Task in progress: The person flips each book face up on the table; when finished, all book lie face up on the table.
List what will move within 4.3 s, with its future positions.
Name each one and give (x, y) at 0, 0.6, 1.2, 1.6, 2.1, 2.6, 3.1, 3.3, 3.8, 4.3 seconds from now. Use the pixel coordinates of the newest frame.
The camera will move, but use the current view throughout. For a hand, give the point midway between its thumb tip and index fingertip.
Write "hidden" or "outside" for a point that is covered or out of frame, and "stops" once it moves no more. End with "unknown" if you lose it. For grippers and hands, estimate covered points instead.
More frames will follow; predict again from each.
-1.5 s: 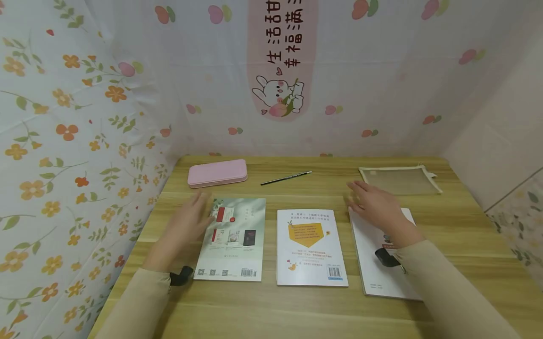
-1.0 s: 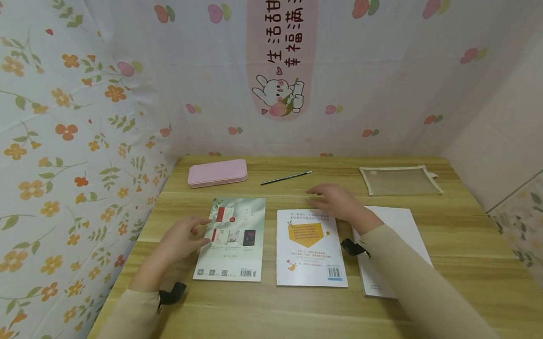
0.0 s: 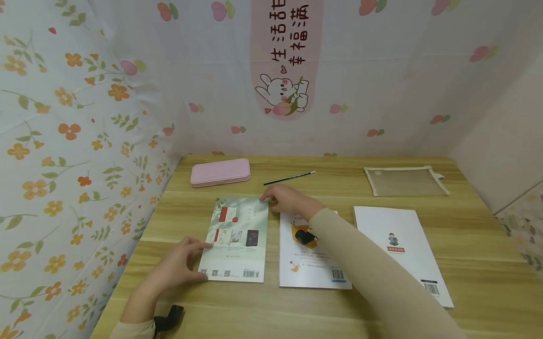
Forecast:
white and pale green magazine with dark cover picture: (235, 239) (235, 239) (234, 239) (231, 238) (229, 234) (226, 227) (222, 219) (220, 218) (215, 210) (218, 216)
left hand: (212, 263) (212, 266) (212, 266) (212, 266) (211, 265) (208, 265) (192, 258) (188, 255) (175, 248) (169, 236)
right hand: (268, 205) (267, 207) (265, 204) (263, 202) (261, 197) (258, 191) (258, 185) stops

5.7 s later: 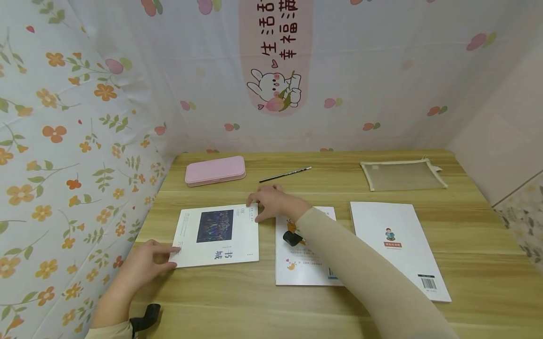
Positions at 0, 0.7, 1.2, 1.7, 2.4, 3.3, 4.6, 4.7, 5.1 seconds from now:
left hand: (179, 259) (190, 221) (193, 218) (188, 228) (189, 239) (192, 248) (210, 230) (220, 230) (257, 242)
right hand: (253, 216) (248, 251) (252, 257) (258, 244) (261, 224) (255, 207) (293, 207) (302, 207) (327, 209)

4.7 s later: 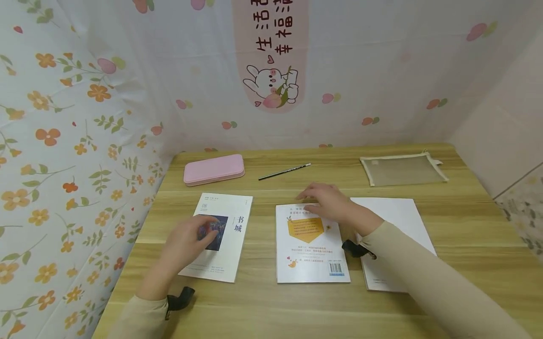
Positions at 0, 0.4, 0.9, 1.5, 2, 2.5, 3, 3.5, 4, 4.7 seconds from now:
children's book with orange cat cover: (311, 242) (311, 242) (311, 242) (311, 242) (309, 242) (308, 242) (306, 239) (303, 231) (302, 220) (297, 211)
left hand: (219, 230) (257, 240) (283, 264) (286, 270) (285, 269) (285, 269) (281, 269) (273, 261) (262, 247) (253, 234)
right hand: (302, 204) (327, 206) (336, 210) (335, 215) (337, 215) (339, 213) (337, 211) (339, 202) (344, 192) (345, 194)

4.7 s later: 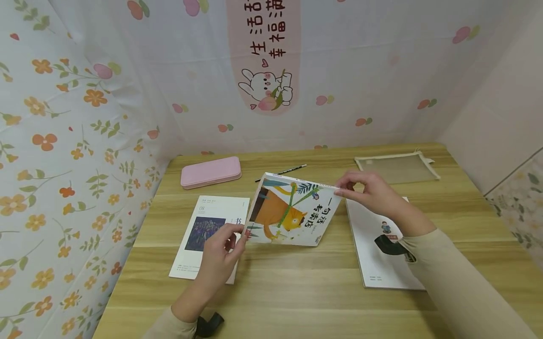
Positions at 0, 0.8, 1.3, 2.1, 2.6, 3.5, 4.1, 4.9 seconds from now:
children's book with orange cat cover: (293, 211) (295, 233) stops
left hand: (250, 235) (257, 241) (260, 253) (269, 236) (268, 240) (266, 225) (260, 240) (264, 259)
right hand: (340, 193) (333, 213) (331, 220) (332, 229) (329, 225) (333, 248) (337, 229) (324, 207)

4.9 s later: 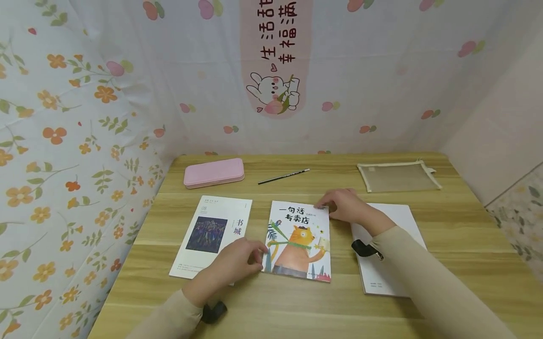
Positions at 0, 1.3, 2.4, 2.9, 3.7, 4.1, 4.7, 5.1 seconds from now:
large book with floral illustrated cover and white back: (392, 248) (392, 248) (392, 248) (393, 247) (395, 249) (394, 247) (391, 236) (391, 225)
left hand: (266, 261) (340, 264) (372, 283) (373, 282) (368, 278) (364, 276) (360, 266) (354, 255)
right hand: (326, 211) (378, 217) (413, 217) (413, 218) (421, 221) (425, 219) (432, 209) (440, 200)

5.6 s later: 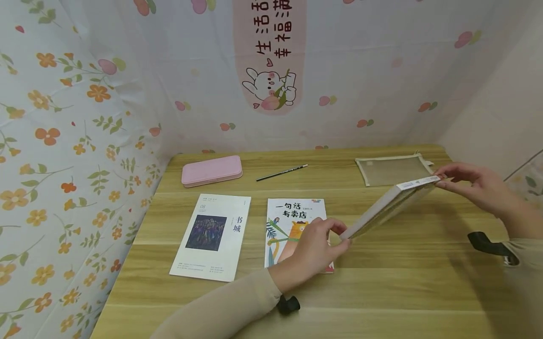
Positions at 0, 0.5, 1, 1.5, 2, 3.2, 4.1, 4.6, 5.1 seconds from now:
large book with floral illustrated cover and white back: (391, 207) (390, 212) (392, 223) (391, 232) (390, 235) (390, 232) (385, 229) (385, 234) (385, 235)
left hand: (353, 238) (349, 231) (351, 229) (351, 240) (350, 244) (351, 224) (341, 211) (344, 223) (347, 239)
right hand: (441, 181) (436, 191) (433, 207) (429, 214) (424, 218) (425, 223) (427, 237) (425, 234) (426, 221)

